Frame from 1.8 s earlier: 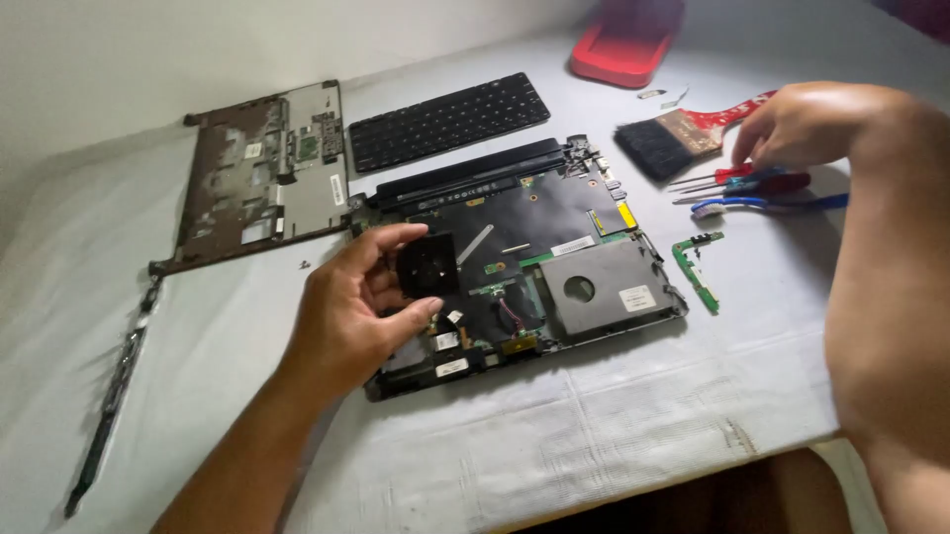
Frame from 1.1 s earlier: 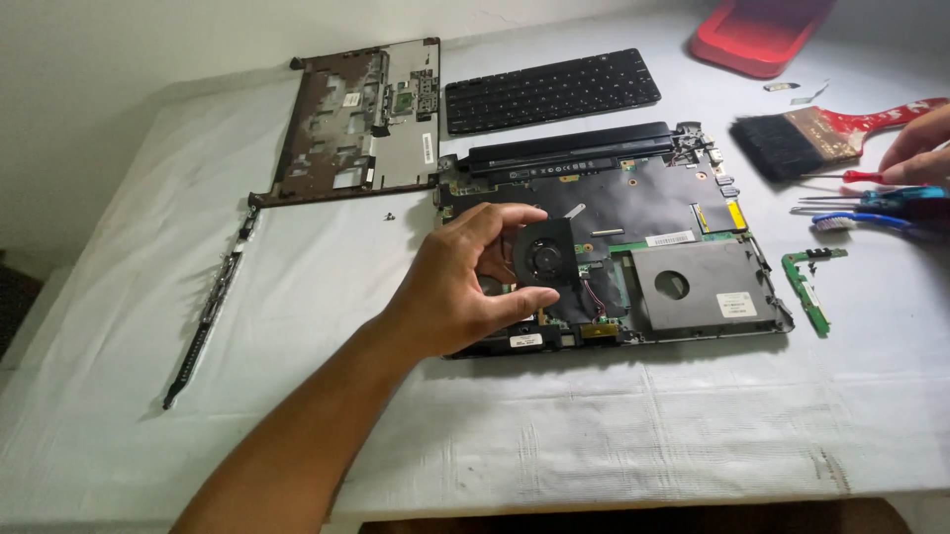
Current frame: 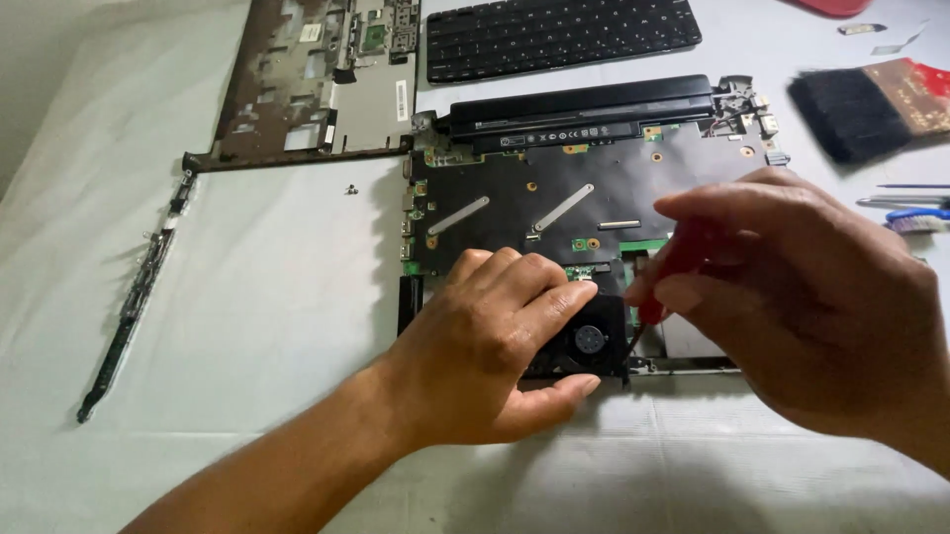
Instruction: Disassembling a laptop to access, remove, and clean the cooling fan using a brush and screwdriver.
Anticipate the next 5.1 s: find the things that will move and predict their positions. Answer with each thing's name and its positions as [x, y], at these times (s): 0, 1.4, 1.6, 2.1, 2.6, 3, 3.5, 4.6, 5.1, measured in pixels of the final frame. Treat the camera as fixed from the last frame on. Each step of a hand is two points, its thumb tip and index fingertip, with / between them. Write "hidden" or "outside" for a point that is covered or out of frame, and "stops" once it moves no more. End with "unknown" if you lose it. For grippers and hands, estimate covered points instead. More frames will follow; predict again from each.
black laptop cooling fan: [588, 338] [585, 333] [587, 316] [550, 282] [553, 292] stops
small translucent red screwdriver: [662, 291] [676, 336] [674, 331] [619, 239] [617, 291] [646, 281] [614, 300] [603, 306] [592, 310]
left hand: [590, 385]/[589, 290] [594, 380]/[572, 287] [594, 365]/[569, 269] [560, 322]/[539, 244] [562, 335]/[545, 251] [562, 336]/[541, 255] stops
right hand: [668, 285]/[664, 215] [644, 354]/[675, 311] [661, 338]/[706, 306] [591, 251]/[633, 190] [601, 307]/[620, 268] [623, 306]/[683, 229] [608, 322]/[628, 256] [610, 322]/[621, 281] [603, 324]/[617, 284]

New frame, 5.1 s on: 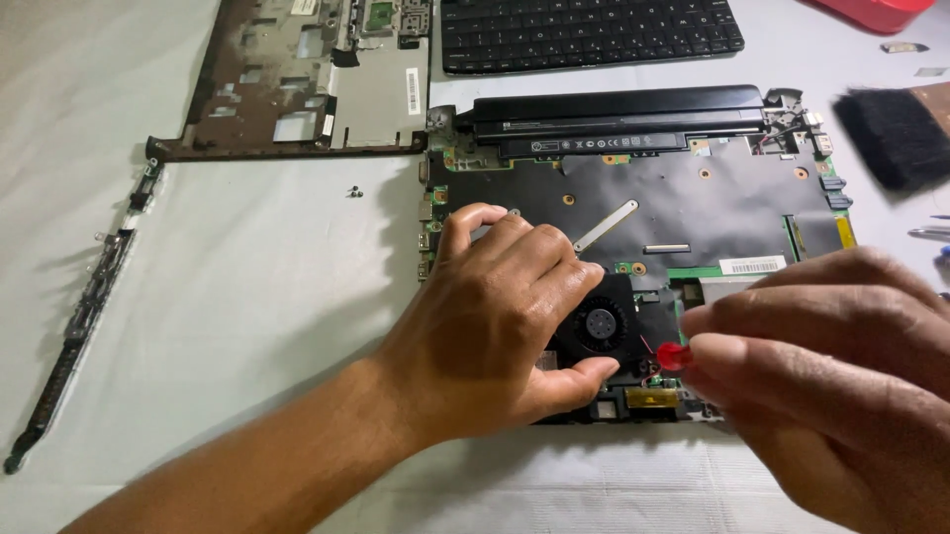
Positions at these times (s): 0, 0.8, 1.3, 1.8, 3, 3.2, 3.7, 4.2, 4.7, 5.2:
black laptop cooling fan: [600, 322] [601, 323] [604, 324] [605, 322] [621, 298] [622, 298] [603, 312] [623, 295] [623, 298] [614, 330]
small translucent red screwdriver: [677, 356] [697, 342] [688, 362] [703, 355] [706, 366] [707, 379] [708, 342] [705, 340] [700, 331] [760, 290]
left hand: [612, 368]/[590, 282] [611, 365]/[592, 281] [611, 367]/[594, 280] [607, 364]/[603, 277] [644, 362]/[659, 347] [648, 363]/[652, 359] [625, 351]/[653, 337] [624, 358]/[640, 344] [627, 355]/[640, 347] [615, 324]/[612, 317]
right hand: [682, 369]/[726, 334] [718, 372]/[746, 331] [713, 376]/[726, 347] [726, 355]/[748, 353] [678, 427]/[761, 379] [667, 414]/[765, 381] [713, 363]/[751, 297] [682, 384]/[754, 287] [695, 353]/[727, 313] [772, 307]/[850, 240]

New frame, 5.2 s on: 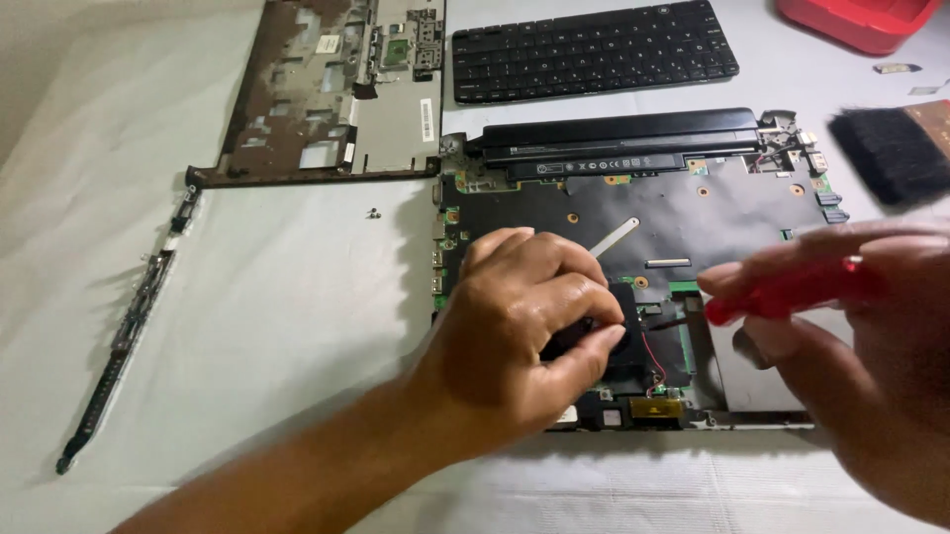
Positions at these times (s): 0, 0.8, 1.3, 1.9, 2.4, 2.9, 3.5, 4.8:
black laptop cooling fan: [612, 338] [607, 349] [607, 349] [607, 349] [607, 349] [607, 349] [607, 349] [630, 327]
small translucent red screwdriver: [750, 301] [673, 250] [654, 249] [619, 279] [614, 270] hidden hidden hidden
black speaker bar with cable: [600, 415] [600, 415] [600, 415] [600, 415] [600, 415] [600, 415] [583, 458] [599, 466]
left hand: [615, 335]/[612, 327] [575, 317]/[574, 322] [572, 313]/[574, 321] [577, 313]/[576, 316] [576, 309]/[562, 312] [577, 307]/[575, 310] [574, 317]/[561, 318] [555, 294]/[566, 281]
right hand: [762, 317]/[828, 253] [667, 258]/[703, 217] [663, 277]/[731, 192] [594, 300]/[622, 249] [586, 280]/[626, 239] [699, 256]/[683, 242] [646, 489]/[654, 441] [630, 362]/[622, 285]

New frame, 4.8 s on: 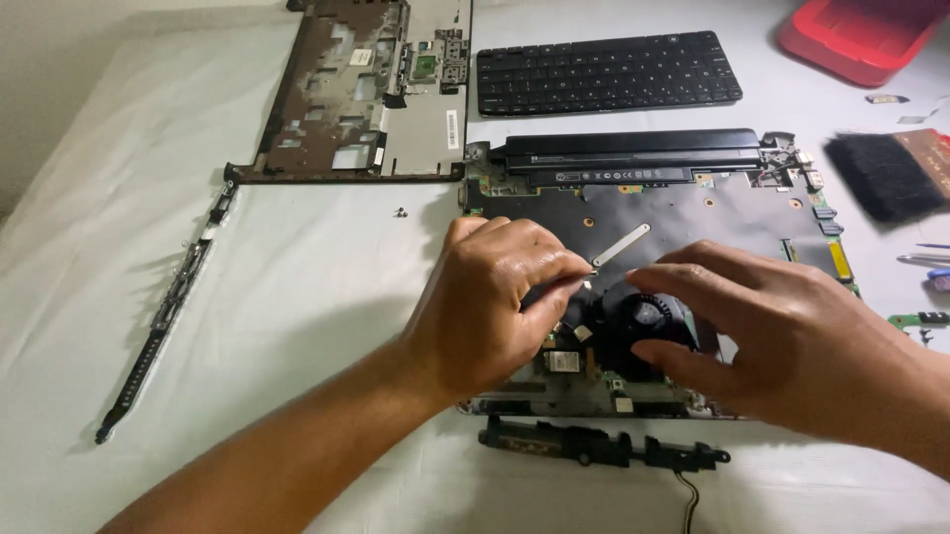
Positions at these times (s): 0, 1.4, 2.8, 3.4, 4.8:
black laptop cooling fan: [647, 319] [671, 338] [653, 327] [653, 327] [646, 334]
left hand: [575, 290]/[586, 278] [667, 389]/[692, 311] [625, 374]/[630, 345] [638, 378]/[642, 352] [614, 379]/[609, 280]
right hand: [644, 355]/[638, 283] [716, 315]/[712, 316] [942, 365]/[945, 361] [939, 361]/[930, 284] outside

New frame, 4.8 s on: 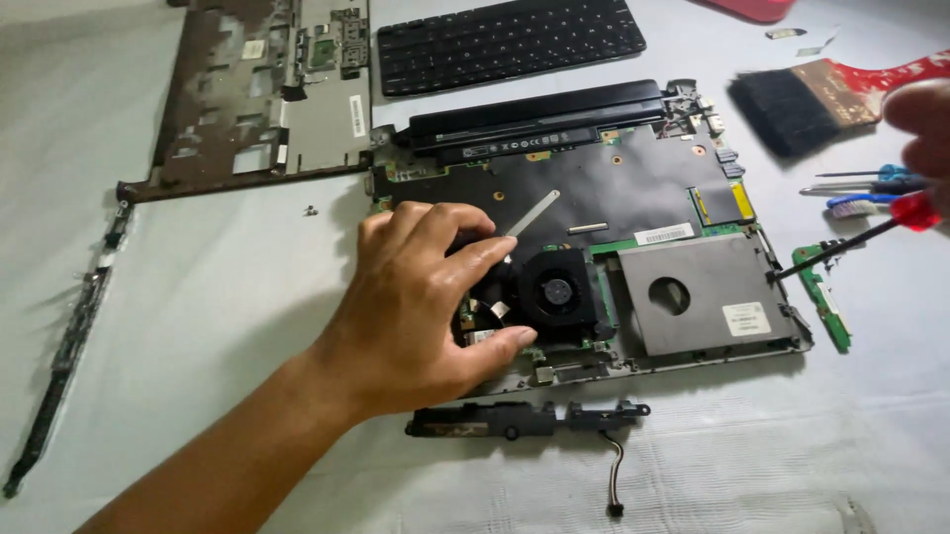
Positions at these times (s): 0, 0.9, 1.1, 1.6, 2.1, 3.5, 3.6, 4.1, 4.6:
black laptop cooling fan: [555, 291] [536, 279] [539, 312] [545, 320] [544, 320] [523, 298] [522, 296] [523, 293] [538, 284]
small translucent red screwdriver: [908, 215] [694, 269] [691, 279] [687, 279] [684, 283] [647, 274] [639, 280] [645, 303] [656, 248]
left hand: [528, 340]/[511, 242] [505, 310]/[540, 233] [517, 299]/[548, 271] [529, 310]/[557, 273] [528, 310]/[557, 275] [519, 293]/[533, 255] [517, 289]/[532, 252] [525, 288]/[534, 240] [531, 275]/[537, 240]
right hand: [882, 156]/[887, 140] [710, 289]/[712, 245] [680, 286]/[685, 256] [652, 285]/[649, 257] [651, 289]/[647, 264] [672, 287]/[677, 230] [662, 298]/[662, 249] [643, 330]/[663, 291] [668, 271]/[698, 237]

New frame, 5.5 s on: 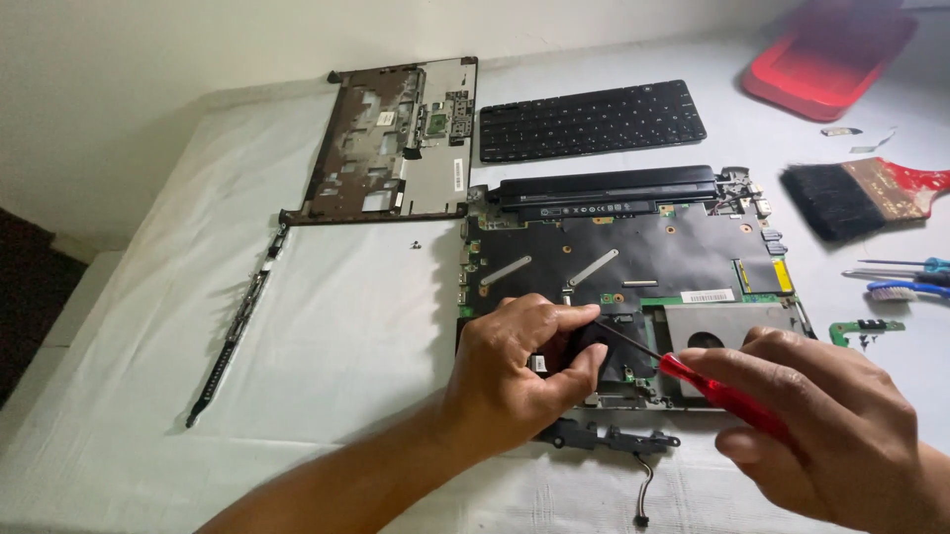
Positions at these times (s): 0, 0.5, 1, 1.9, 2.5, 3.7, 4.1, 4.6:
black laptop cooling fan: [585, 346] [587, 353] [590, 359] [576, 347] [576, 350] [553, 332] [558, 348] [554, 328]
small translucent red screwdriver: [695, 380] [688, 385] [679, 372] [658, 348] [675, 361] [678, 373] [680, 360] [721, 367]
left hand: [597, 352]/[595, 312] [595, 354]/[599, 323] [596, 357]/[603, 328] [578, 343]/[588, 320] [583, 352]/[590, 328] [572, 334]/[575, 317] [576, 338]/[578, 302] [573, 332]/[556, 323]
right hand: [719, 433]/[695, 352] [696, 412]/[693, 352] [700, 421]/[699, 375] [704, 416]/[676, 362] [694, 401]/[713, 350] [704, 419]/[718, 365] [704, 400]/[715, 366] [759, 404]/[760, 385]

